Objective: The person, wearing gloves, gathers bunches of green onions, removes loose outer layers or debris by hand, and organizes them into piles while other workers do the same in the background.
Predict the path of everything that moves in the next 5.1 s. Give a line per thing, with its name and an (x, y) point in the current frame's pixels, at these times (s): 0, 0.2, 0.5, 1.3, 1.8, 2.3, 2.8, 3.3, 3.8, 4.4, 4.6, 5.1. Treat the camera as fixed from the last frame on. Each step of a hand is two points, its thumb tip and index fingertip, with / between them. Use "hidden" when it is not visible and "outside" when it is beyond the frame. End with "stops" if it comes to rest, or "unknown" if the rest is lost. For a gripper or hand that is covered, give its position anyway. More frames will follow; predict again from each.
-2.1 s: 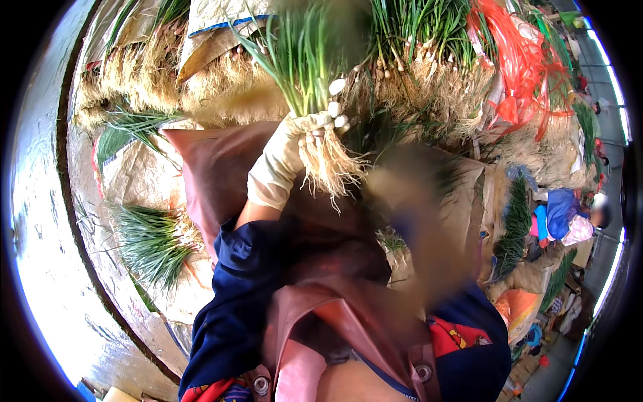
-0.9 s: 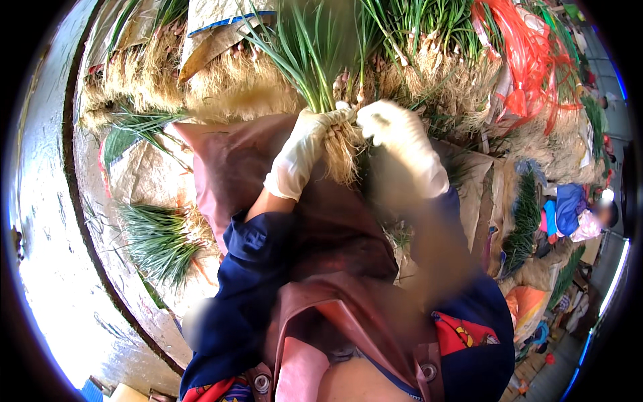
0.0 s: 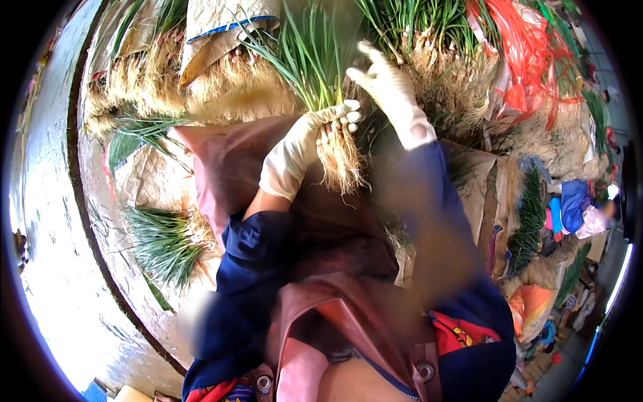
large bunch of green onions: (325, 90) (325, 93) (327, 95) (338, 89) (334, 86) (311, 79) (325, 89) (322, 82) (316, 86) stops
left hand: (338, 106)/(354, 103) (338, 107)/(356, 104) (343, 103)/(359, 99) (366, 103)/(375, 104) (353, 99)/(362, 102) (325, 82)/(334, 83) (350, 102)/(354, 104) (342, 103)/(344, 102) (336, 99)/(339, 99) (327, 107)/(336, 100) (335, 105)/(342, 97) (338, 108)/(341, 110)
right hand: (363, 65)/(360, 61) (359, 66)/(363, 68) (437, 128)/(435, 123) (380, 126)/(388, 118) (363, 134)/(362, 117) (388, 60)/(399, 61) (367, 88)/(362, 87) (377, 42)/(370, 56) (477, 135)/(466, 147) (368, 44)/(362, 44) (443, 17)/(434, 16) (362, 65)/(358, 63)

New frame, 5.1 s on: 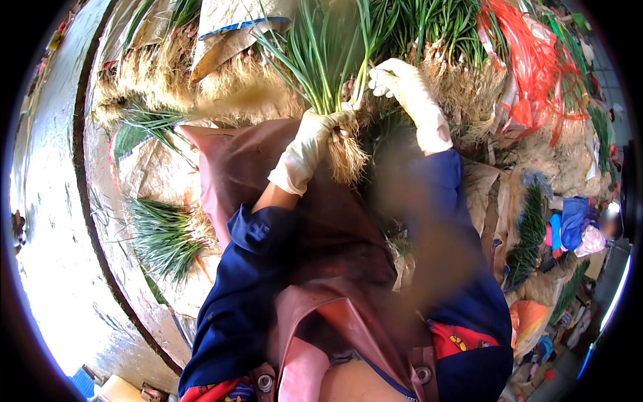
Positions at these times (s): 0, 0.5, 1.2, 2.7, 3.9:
large bunch of green onions: (327, 92) (327, 92) (336, 87) (320, 92) (312, 90)
left hand: (346, 114)/(349, 116) (348, 112)/(350, 109) (349, 110)/(356, 103) (332, 123)/(344, 94) (336, 105)/(344, 96)
right hand: (372, 73)/(369, 70) (395, 200)/(393, 185) (367, 138)/(363, 130) (399, 140)/(407, 139) (422, 68)/(429, 71)

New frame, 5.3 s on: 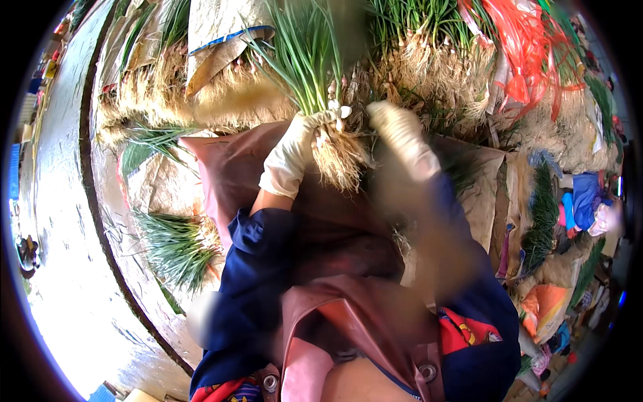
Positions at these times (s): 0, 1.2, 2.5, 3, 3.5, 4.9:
large bunch of green onions: (316, 95) (315, 78) (314, 94) (321, 96) (300, 101) (291, 94)
left hand: (335, 112)/(343, 107) (340, 125)/(340, 124) (331, 118)/(342, 120) (326, 123)/(339, 123) (320, 125)/(331, 121) (317, 110)/(321, 100)
right hand: (387, 114)/(378, 113) (341, 90)/(344, 97) (345, 88)/(355, 95) (421, 102)/(428, 103) (420, 34)/(421, 43) (396, 105)/(395, 113)

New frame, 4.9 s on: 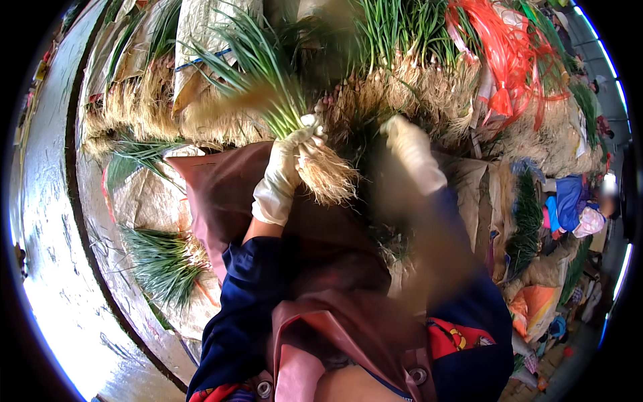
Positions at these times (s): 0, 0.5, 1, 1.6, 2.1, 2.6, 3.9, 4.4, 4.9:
large bunch of green onions: (285, 111) (295, 114) (312, 123) (302, 100) (308, 105) (323, 114) (312, 118) (334, 123) (314, 129)
left hand: (310, 129)/(315, 118) (309, 136)/(327, 119) (324, 139)/(345, 124) (311, 118)/(325, 100) (328, 119)/(341, 110) (335, 137)/(349, 128) (317, 134)/(336, 126) (338, 141)/(353, 140) (323, 139)/(346, 136)
right hand: (388, 124)/(386, 132) (370, 120)/(366, 126) (382, 127)/(377, 134) (390, 71)/(388, 74) (390, 102)/(379, 102) (404, 110)/(408, 109) (364, 97)/(361, 96) (363, 119)/(354, 122) (361, 127)/(344, 148)

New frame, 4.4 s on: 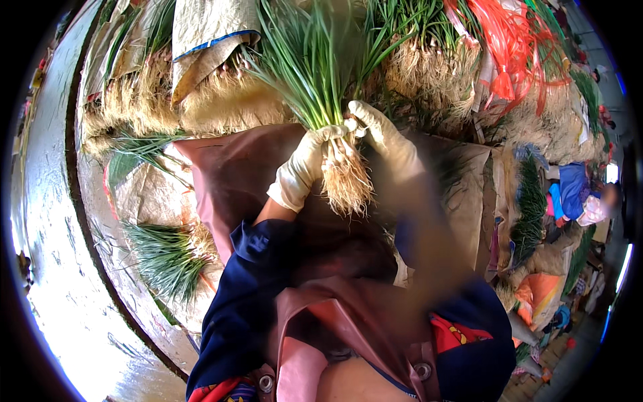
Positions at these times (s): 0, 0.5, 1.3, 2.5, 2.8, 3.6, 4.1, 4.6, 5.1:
large bunch of green onions: (327, 109) (306, 114) (305, 104) (103, 302) (157, 281) (176, 259) stops
handful of green onions: hidden hidden hidden hidden hidden hidden (416, 10) (385, 24) (386, 20)
left hand: (332, 127)/(347, 126) (316, 125)/(340, 121) (336, 114)/(345, 100) (110, 263)/(112, 252) (184, 257)/(180, 252) (187, 247)/(183, 249) (185, 185)/(192, 102) (336, 127)/(341, 113) (325, 118)/(332, 108)
right hand: (356, 105)/(347, 109) (354, 112)/(339, 133) (458, 123)/(447, 124) (361, 145)/(363, 161) (355, 153)/(356, 151) (413, 183)/(415, 179) (406, 47)/(441, 39) (391, 56)/(387, 47) (386, 49)/(392, 51)

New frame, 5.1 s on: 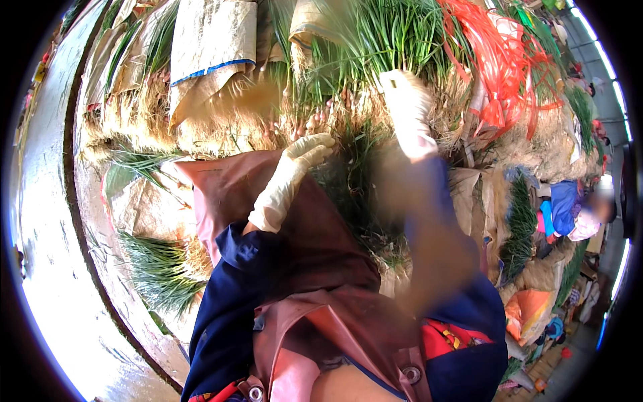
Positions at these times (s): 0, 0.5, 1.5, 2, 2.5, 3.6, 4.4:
handful of green onions: (387, 50) (392, 54) (399, 85) (365, 87) (399, 109) (375, 102) (351, 96)
small bunch of green onions: hidden hidden hidden (351, 118) (314, 111) (315, 131) (293, 130)
left hand: (320, 149)/(328, 139) (322, 150)/(330, 139) (350, 130)/(345, 121) (341, 138)/(347, 135) (316, 133)/(326, 131) (325, 161)/(337, 156) (332, 148)/(335, 142)
right hand: (385, 81)/(391, 82) (399, 84)/(403, 83) (414, 103)/(397, 98) (370, 115)/(366, 109) (403, 170)/(393, 158) (366, 135)/(379, 140) (339, 131)/(339, 126)

